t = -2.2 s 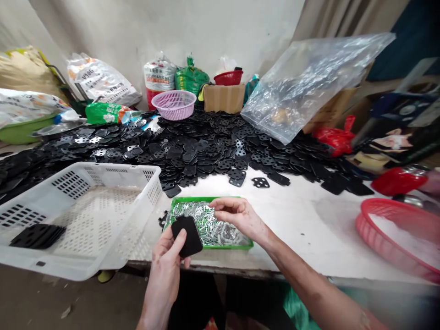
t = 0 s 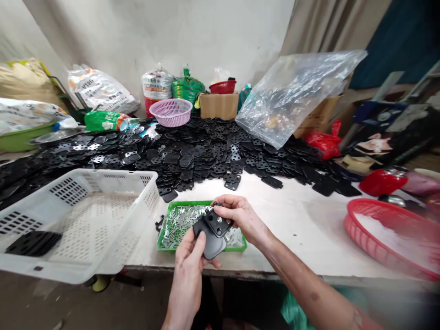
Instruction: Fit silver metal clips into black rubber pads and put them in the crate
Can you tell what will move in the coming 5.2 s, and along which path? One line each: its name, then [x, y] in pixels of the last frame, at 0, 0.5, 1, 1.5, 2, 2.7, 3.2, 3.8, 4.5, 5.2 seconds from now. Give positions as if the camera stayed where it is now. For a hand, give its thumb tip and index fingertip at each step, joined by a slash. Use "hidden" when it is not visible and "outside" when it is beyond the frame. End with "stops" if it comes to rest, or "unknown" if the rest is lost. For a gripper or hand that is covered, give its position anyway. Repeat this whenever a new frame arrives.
black rubber pad: [212, 242] [195, 236] [191, 223] [197, 238] [191, 238] [197, 245] [174, 239] [173, 240] stops
black perforated plate: [217, 223] [194, 226] [187, 221] [192, 232] [186, 232] [190, 235] [167, 232] [167, 230] [170, 232] [168, 234]
left hand: [206, 231]/[207, 223] [197, 230]/[195, 222] [185, 235]/[186, 228] [186, 234]/[188, 225] [186, 236]/[183, 228] [191, 237]/[193, 232] [169, 229]/[172, 224] [170, 231]/[173, 228] [171, 233]/[175, 228] [169, 234]/[171, 230]
right hand: [213, 208]/[212, 207] [205, 220]/[202, 209] [195, 241]/[187, 226] [204, 230]/[198, 213] [202, 231]/[198, 222] [195, 230]/[201, 240] [222, 211]/[216, 216] [213, 217]/[215, 222] [211, 218]/[211, 224] [209, 226]/[210, 229]

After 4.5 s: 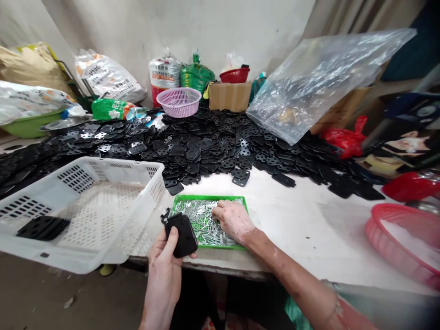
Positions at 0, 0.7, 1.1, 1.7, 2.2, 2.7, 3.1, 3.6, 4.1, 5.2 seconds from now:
black rubber pad: [182, 236] [179, 237] [179, 237] [200, 240] [198, 242] [205, 244] [205, 243] [204, 243] [194, 253] [183, 234]
black perforated plate: [179, 229] [176, 231] [177, 232] [199, 236] [197, 237] hidden hidden hidden [192, 248] hidden
silver metal pin: hidden hidden hidden [212, 210] [207, 225] [209, 219] [214, 222] [209, 221] hidden hidden
left hand: [178, 228]/[182, 222] [176, 229]/[178, 224] [176, 229]/[178, 225] [196, 231]/[201, 226] [194, 231]/[199, 229] [200, 233]/[203, 227] [205, 236]/[201, 225] [198, 235]/[196, 225] [176, 242]/[186, 232] [195, 234]/[178, 218]
right hand: [218, 214]/[218, 220] [216, 222]/[217, 225] [213, 228]/[211, 229] [211, 212]/[210, 208] [212, 222]/[207, 224] [214, 219]/[208, 217] [219, 219]/[206, 206] [218, 224]/[208, 206] [199, 238]/[185, 220] [205, 220]/[203, 222]

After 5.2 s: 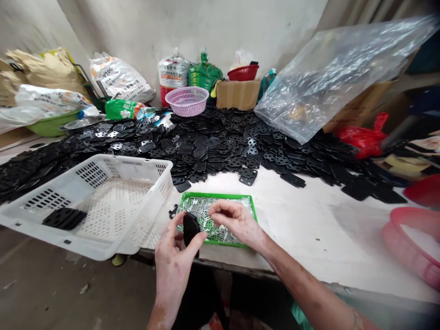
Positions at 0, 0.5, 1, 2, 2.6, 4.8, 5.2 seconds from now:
black rubber pad: [190, 230] [202, 230] [205, 230] [71, 234] [58, 204] hidden hidden
black perforated plate: hidden hidden hidden [65, 227] [58, 202] hidden hidden
bunch of black rubber pads: [293, 180] [293, 180] [293, 180] hidden hidden [279, 184] [259, 184]
left hand: [202, 230]/[186, 214] [215, 229]/[196, 211] [213, 229]/[196, 211] [33, 225]/[75, 208] [67, 240]/[32, 235] [260, 200]/[256, 191] [263, 181]/[256, 184]
right hand: [212, 217]/[210, 219] [218, 216]/[212, 203] [222, 218]/[212, 199] [82, 225]/[95, 225] [74, 198]/[76, 193] [285, 185]/[278, 177] [298, 161]/[294, 160]

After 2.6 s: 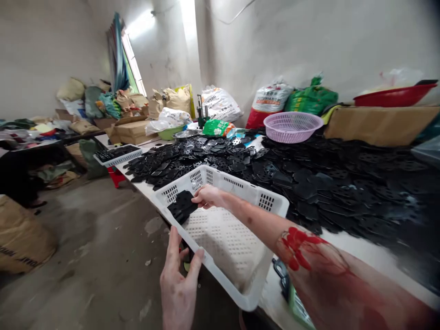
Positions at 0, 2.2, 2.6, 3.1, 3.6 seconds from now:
left hand: [198, 248]/[174, 227] outside outside outside outside/[435, 292]
right hand: [193, 201]/[196, 198] outside outside outside outside

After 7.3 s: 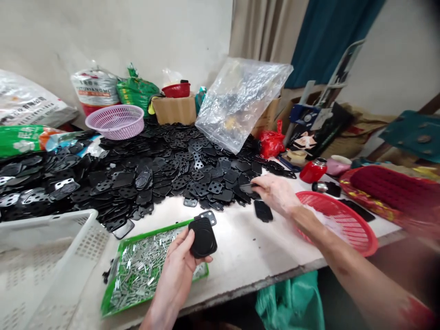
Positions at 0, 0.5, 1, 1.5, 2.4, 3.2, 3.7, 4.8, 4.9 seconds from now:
bunch of black rubber pads: [202, 237] [207, 238] [201, 237] [207, 245] [183, 242] [189, 275] [192, 316] [119, 321] [120, 316]
black rubber pad: [263, 211] [263, 211] [260, 205] [221, 254] hidden hidden hidden hidden hidden
left hand: [196, 230]/[198, 227] [204, 234]/[205, 226] [203, 236]/[200, 225] [208, 241]/[208, 230] [187, 240]/[183, 229] [183, 266]/[186, 248] [186, 314]/[191, 293] [137, 306]/[118, 287] [139, 303]/[121, 285]
right hand: [256, 189]/[252, 189] [229, 257]/[210, 253] [262, 215]/[261, 202] [222, 243]/[215, 238] [232, 195]/[223, 193] [196, 261]/[187, 247] [199, 278]/[192, 275] [195, 244]/[191, 250] [191, 251]/[191, 254]

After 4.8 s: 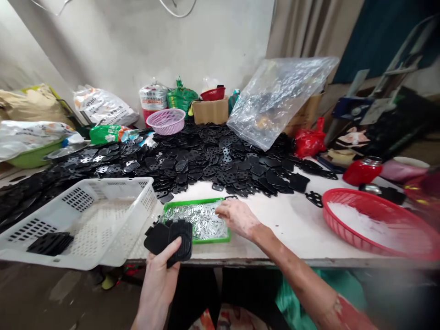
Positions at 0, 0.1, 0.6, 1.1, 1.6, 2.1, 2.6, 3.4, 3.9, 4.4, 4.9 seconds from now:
bunch of black rubber pads: [169, 241] [169, 239] [177, 235] [188, 231] [186, 231] [190, 226] [203, 240] [193, 234] [202, 237] [202, 242] [207, 245]
silver metal pin: hidden hidden hidden [202, 214] [205, 216] [210, 216] [213, 220] [217, 216] [213, 220] [216, 235] [222, 227]
left hand: [180, 236]/[168, 223] [181, 235]/[169, 223] [187, 231]/[179, 220] [197, 228]/[188, 216] [196, 228]/[186, 215] [197, 225]/[187, 210] [208, 240]/[202, 225] [199, 234]/[195, 221] [206, 237]/[202, 223] [206, 248]/[208, 237] [213, 246]/[214, 230]
right hand: [221, 214]/[217, 218] [218, 219]/[217, 222] [220, 216]/[219, 221] [203, 214]/[203, 214] [209, 217]/[207, 220] [210, 219]/[209, 223] [217, 217]/[216, 220] [222, 214]/[221, 214] [218, 221]/[213, 225] [215, 241]/[215, 242] [224, 224]/[224, 226]

